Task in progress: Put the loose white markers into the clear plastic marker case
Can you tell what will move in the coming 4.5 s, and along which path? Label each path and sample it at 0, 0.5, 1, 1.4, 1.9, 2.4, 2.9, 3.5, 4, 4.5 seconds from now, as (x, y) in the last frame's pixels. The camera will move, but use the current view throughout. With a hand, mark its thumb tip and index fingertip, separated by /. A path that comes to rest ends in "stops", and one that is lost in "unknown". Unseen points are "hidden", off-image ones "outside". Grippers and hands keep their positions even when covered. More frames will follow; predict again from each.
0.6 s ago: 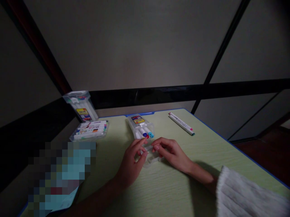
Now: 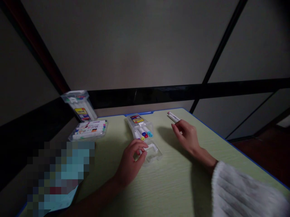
white marker with dark green cap: (177, 122) (177, 122) (179, 124) (175, 124) (172, 123) (172, 122) (177, 111) (155, 136) (158, 137) (154, 140)
left hand: (144, 152)/(148, 151) (143, 152)/(148, 152) (144, 152)/(149, 152) (144, 152)/(148, 152) (144, 151)/(149, 153) (143, 151)/(148, 152) (143, 151)/(148, 152) (143, 149)/(143, 147) (139, 144)/(140, 149) (144, 150)/(144, 144)
right hand: (173, 126)/(175, 131) (180, 125)/(184, 125) (181, 127)/(182, 125) (179, 127)/(179, 127) (176, 128)/(176, 127) (177, 126)/(176, 126) (179, 121)/(179, 119) (169, 134)/(163, 133) (168, 133)/(170, 132) (169, 126)/(169, 132)

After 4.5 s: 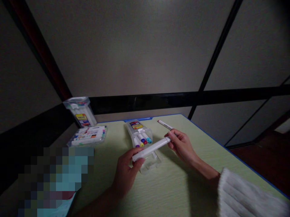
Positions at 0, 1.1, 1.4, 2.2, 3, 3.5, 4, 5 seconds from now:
left hand: (143, 157)/(143, 151) (148, 164)/(152, 157) (149, 164)/(152, 157) (147, 162)/(150, 155) (147, 162)/(151, 155) (145, 158)/(147, 151) (145, 159)/(146, 151) (148, 162)/(151, 154)
right hand: (167, 132)/(167, 139) (171, 131)/(164, 137) (172, 131)/(165, 138) (171, 131)/(164, 135) (171, 132)/(166, 141) (171, 132)/(162, 134) (174, 127)/(167, 131) (174, 129)/(163, 138)

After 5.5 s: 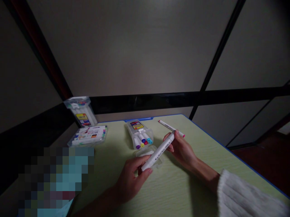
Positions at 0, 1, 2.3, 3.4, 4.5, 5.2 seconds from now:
white marker with dark green cap: (159, 152) (155, 146) (160, 136) (152, 141) (143, 147) (139, 141)
left hand: (150, 169)/(154, 159) (142, 155)/(145, 151) (140, 157)/(141, 157) (141, 157)/(142, 161) (143, 161)/(147, 162) (139, 155)/(141, 152)
right hand: (174, 130)/(165, 141) (174, 131)/(165, 133) (175, 134)/(172, 131) (166, 146)/(157, 140) (150, 161)/(150, 160) (149, 161)/(140, 147)

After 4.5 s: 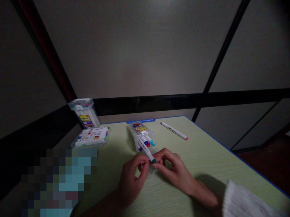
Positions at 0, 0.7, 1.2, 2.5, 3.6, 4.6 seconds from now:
white marker with dark green cap: (145, 149) (142, 143) (141, 144) (139, 139) stops
white marker with pink cap: (174, 131) (174, 131) (174, 131) (174, 131) (169, 121) (157, 148)
left hand: (146, 163)/(150, 165) (141, 157)/(143, 154) (140, 157)/(143, 155) (142, 159)/(146, 162) (141, 158)/(145, 158) (144, 158)/(145, 151)
right hand: (153, 164)/(153, 163) (152, 164)/(143, 149) (168, 140)/(166, 139) (181, 135)/(184, 136) (178, 129)/(181, 133) (174, 136)/(173, 140)

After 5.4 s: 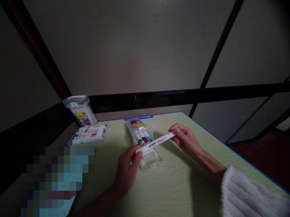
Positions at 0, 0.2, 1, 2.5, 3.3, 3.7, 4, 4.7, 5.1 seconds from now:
white marker with pink cap: (155, 143) (155, 143) (155, 142) (160, 142) (158, 172) (154, 167) (151, 160) (146, 149) (146, 145)
left hand: (141, 152)/(144, 149) (142, 152)/(144, 148) (140, 150)/(144, 147) (144, 155)/(145, 148) (156, 196)/(165, 191) (152, 191)/(164, 183) (153, 181)/(160, 176) (145, 162)/(153, 150) (145, 161)/(150, 146)
right hand: (174, 128)/(170, 133) (173, 128)/(170, 133) (172, 129)/(169, 130) (177, 126)/(176, 131) (156, 144)/(156, 137) (154, 152)/(147, 137) (153, 156)/(144, 142) (156, 162)/(145, 151) (149, 163)/(146, 149)

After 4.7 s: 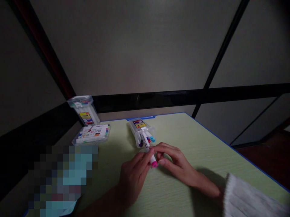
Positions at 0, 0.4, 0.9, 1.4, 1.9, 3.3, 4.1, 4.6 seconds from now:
white marker with pink cap: (149, 149) (148, 145) (148, 141) (144, 136) (143, 134) (142, 133) (142, 133) (146, 137)
clear plastic marker case with hinged lid: (143, 134) (143, 134) (143, 134) (143, 134) (143, 134) (143, 134) (144, 135) (149, 138)
left hand: (148, 162)/(155, 151) (147, 161)/(153, 146) (148, 160)/(148, 144) (146, 157)/(146, 138) (145, 156)/(144, 138) (142, 157)/(147, 141) (140, 155)/(146, 155) (146, 162)/(151, 160)
right hand: (158, 162)/(147, 151) (151, 163)/(149, 150) (152, 153)/(149, 144) (149, 156)/(145, 139) (148, 152)/(144, 136) (157, 172)/(161, 164) (159, 160)/(163, 160) (160, 155)/(168, 157)

